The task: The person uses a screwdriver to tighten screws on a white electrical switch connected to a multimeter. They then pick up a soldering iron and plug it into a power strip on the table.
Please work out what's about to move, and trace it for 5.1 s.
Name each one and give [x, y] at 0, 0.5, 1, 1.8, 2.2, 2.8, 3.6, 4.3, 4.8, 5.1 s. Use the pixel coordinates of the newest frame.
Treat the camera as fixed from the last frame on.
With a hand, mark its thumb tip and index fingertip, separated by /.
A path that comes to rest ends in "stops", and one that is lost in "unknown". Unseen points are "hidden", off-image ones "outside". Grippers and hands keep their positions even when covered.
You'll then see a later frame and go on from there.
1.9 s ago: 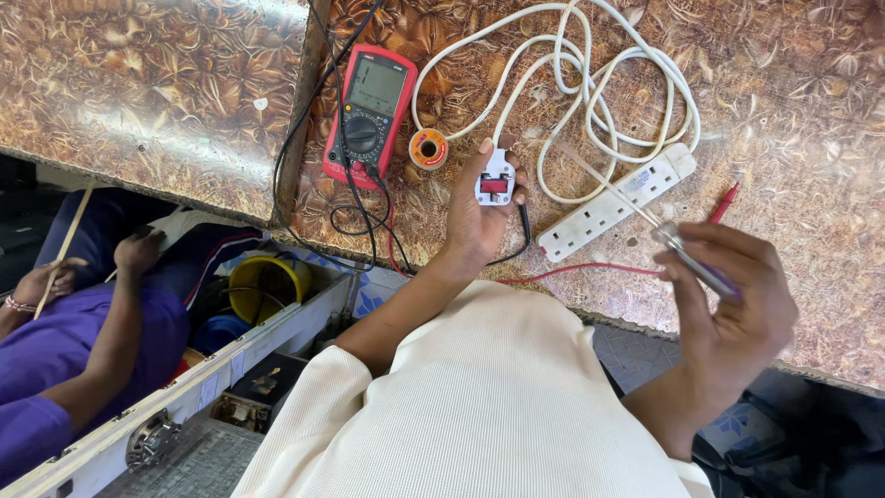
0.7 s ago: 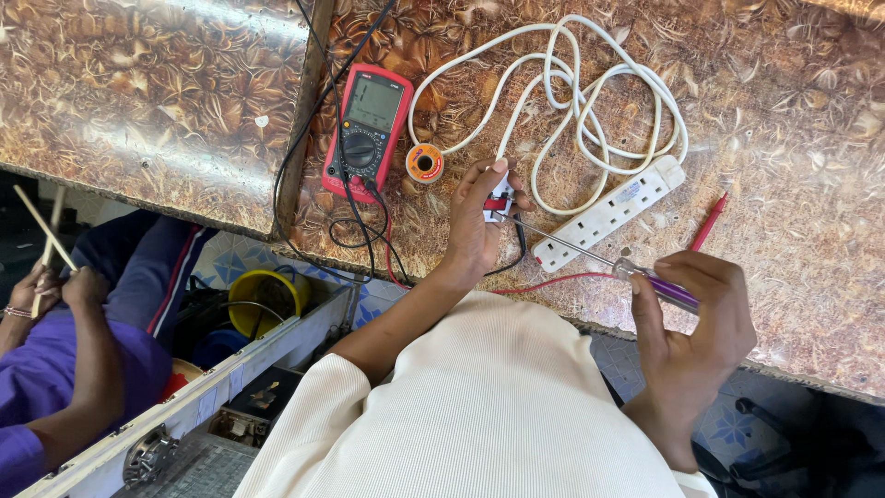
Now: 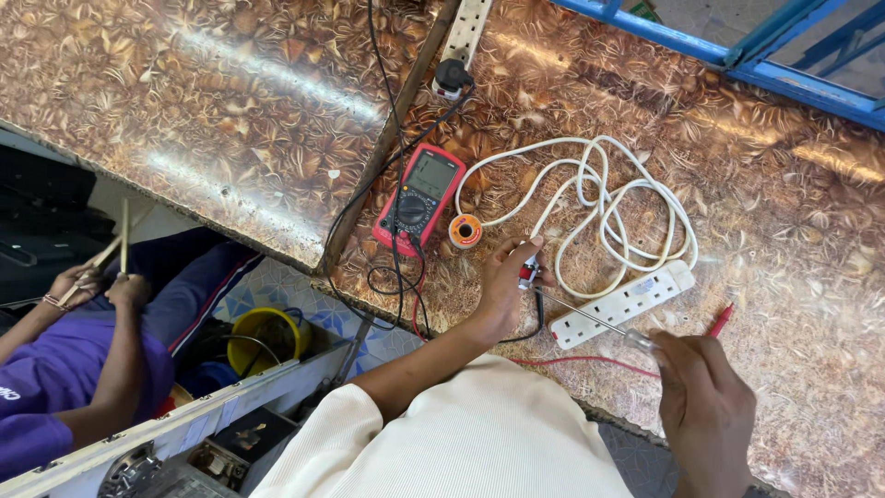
purple-handled screwdriver: [625, 333] [622, 330] [603, 335] [583, 347] [567, 337] [583, 340] [564, 335] [643, 260] [579, 212] [571, 212]
white plug with red fuse: [528, 271] [528, 266] [524, 259] [532, 240] [545, 236] [534, 233] [523, 246] [511, 261] [510, 271] [515, 270]
left hand: [542, 248]/[536, 255] [543, 244]/[536, 252] [545, 242]/[543, 253] [562, 247]/[557, 238] [574, 241]/[566, 252] [556, 238]/[557, 244] [545, 249]/[548, 258] [508, 232]/[526, 246] [501, 245]/[520, 256] [500, 244]/[526, 255]
right hand: [657, 362]/[657, 342] [655, 360]/[653, 341] [614, 375]/[630, 358] [602, 370]/[589, 363] [575, 385]/[581, 358] [599, 361]/[570, 352] [588, 363]/[577, 350] [628, 275]/[626, 266] [582, 237]/[588, 231] [578, 242]/[578, 232]

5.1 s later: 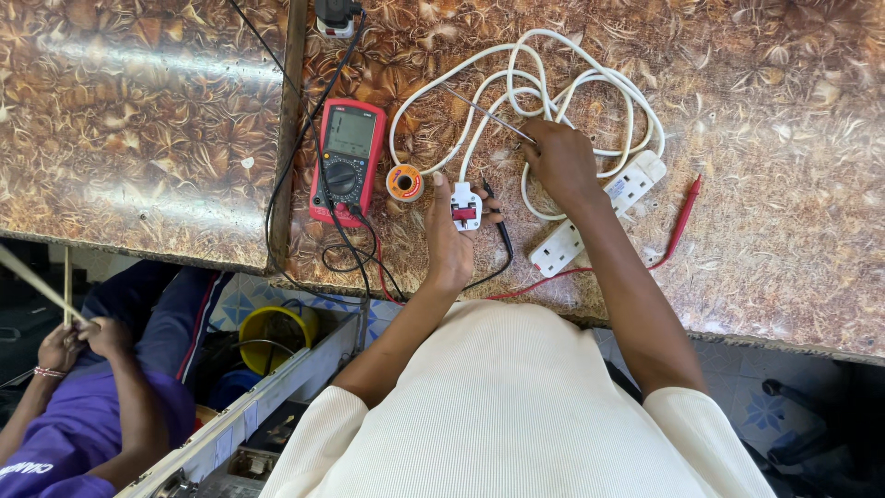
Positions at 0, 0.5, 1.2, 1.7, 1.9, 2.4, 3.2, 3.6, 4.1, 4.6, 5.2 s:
purple-handled screwdriver: [512, 127] [511, 134] [513, 159] [474, 195] [474, 198] [506, 167] [583, 244] [591, 240] [578, 254] [585, 249] [595, 249]
white plug with red fuse: [465, 210] [470, 212] [483, 214] [486, 222] [489, 224] [487, 221] stops
left hand: [440, 187]/[473, 190] [442, 191]/[478, 195] [452, 192]/[488, 194] [459, 194]/[480, 196] [463, 195]/[484, 199] [463, 193]/[507, 203] [478, 191]/[502, 210] [479, 191]/[501, 211] [464, 193]/[499, 209] stops
right hand: [526, 158]/[524, 148] [522, 156]/[526, 152] [531, 198]/[527, 193] [500, 218]/[498, 215] [501, 221]/[499, 218] [531, 222]/[516, 180] [625, 265]/[637, 269] [635, 254]/[640, 262] [609, 290]/[594, 269] [629, 276]/[624, 262] [627, 280]/[626, 258]

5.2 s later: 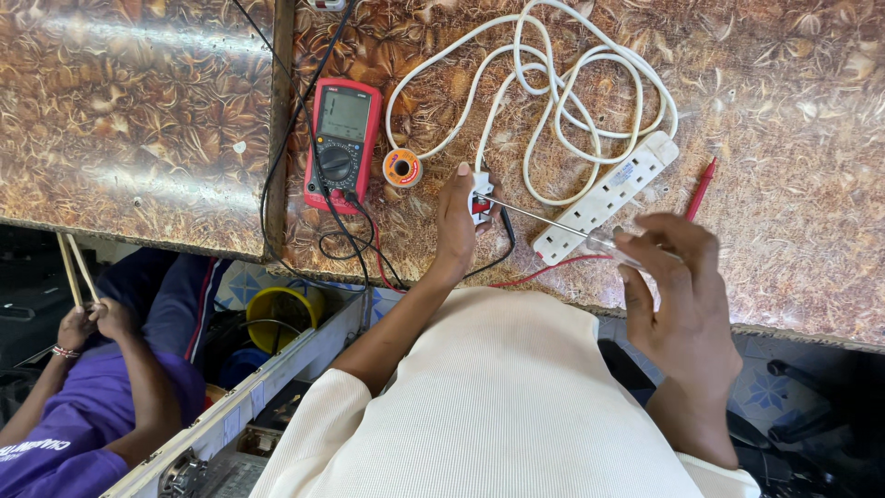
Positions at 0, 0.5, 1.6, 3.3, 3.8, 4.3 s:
purple-handled screwdriver: [595, 238] [591, 239] [569, 260] [707, 221] [712, 223] [722, 211]
right hand: [628, 270]/[627, 248] [631, 260]/[627, 246] [588, 291]/[581, 271] [729, 265]/[697, 251] [734, 262]/[702, 253] [737, 250]/[709, 232]

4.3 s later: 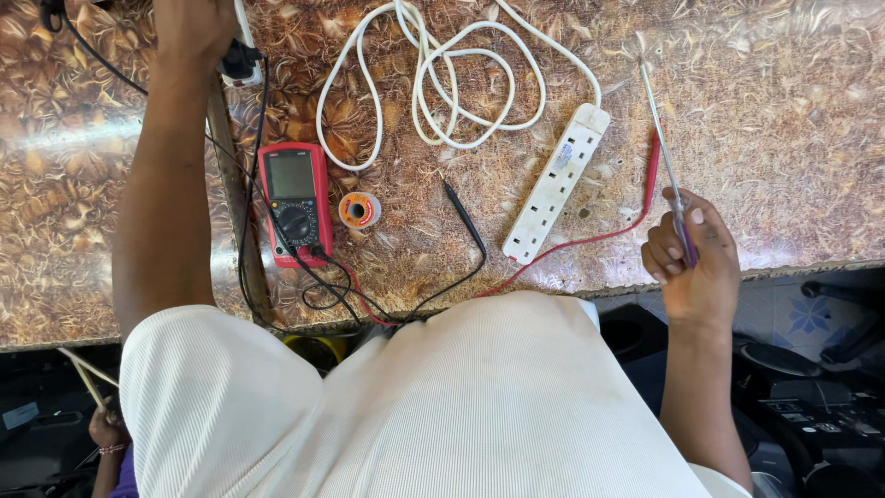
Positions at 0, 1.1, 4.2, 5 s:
purple-handled screwdriver: [671, 180] [690, 163] [679, 172] [679, 172]
soldering iron: hidden hidden [285, 216] [419, 202]
black plug: [241, 59] [241, 59] hidden [563, 265]
left hand: outside [174, 49]/[161, 31] [284, 248]/[318, 227] [403, 203]/[451, 211]
right hand: [694, 216]/[665, 202] [700, 207]/[717, 181] [197, 81]/[210, 56] [551, 285]/[572, 258]

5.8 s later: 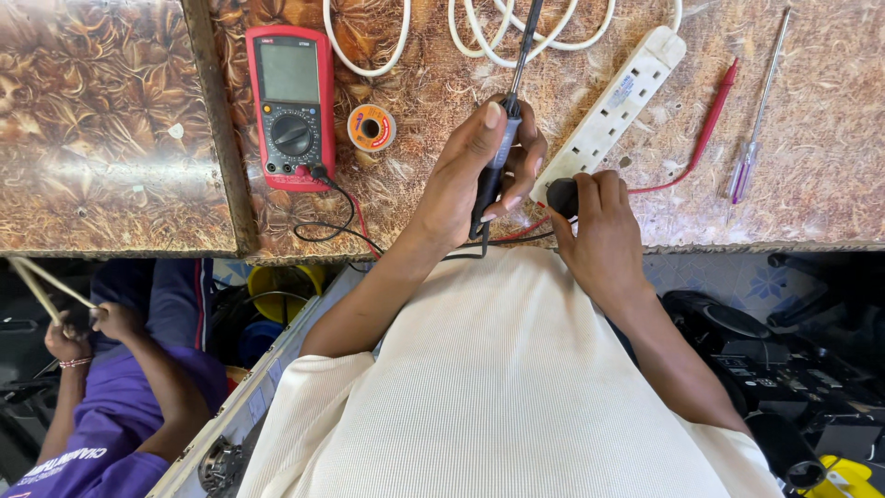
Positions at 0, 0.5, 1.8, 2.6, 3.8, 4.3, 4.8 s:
soldering iron: [509, 113] [513, 106] [513, 113] [514, 113] [511, 111] [527, 111] [519, 110]
black plug: [563, 196] [560, 196] [559, 195] [556, 194] [590, 158] [583, 158] [577, 154]
right hand: [551, 220]/[579, 187] [547, 225]/[574, 188] [541, 224]/[573, 187] [540, 219]/[571, 185] [580, 186]/[606, 146] [574, 190]/[596, 149] [570, 191]/[591, 149]

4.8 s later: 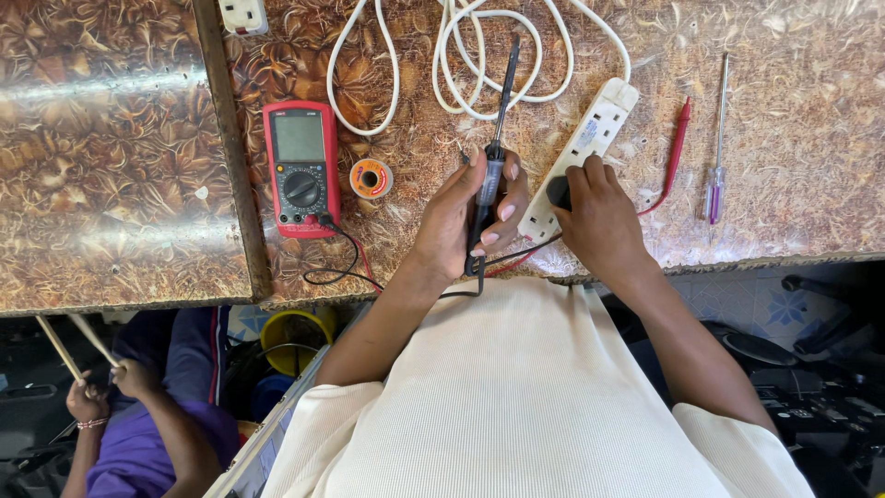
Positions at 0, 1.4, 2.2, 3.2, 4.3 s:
soldering iron: [494, 155] [503, 163] [517, 161] [501, 155] [524, 146]
black plug: [560, 191] [561, 189] [566, 191] [599, 155] [581, 158]
left hand: [480, 157]/[517, 181] [490, 166]/[526, 192] [503, 164]/[542, 190] [487, 159]/[525, 183] [509, 150]/[546, 173]
right hand: [557, 224]/[572, 185] [556, 221]/[570, 182] [553, 211]/[574, 174] [594, 181]/[610, 141] [577, 191]/[593, 144]

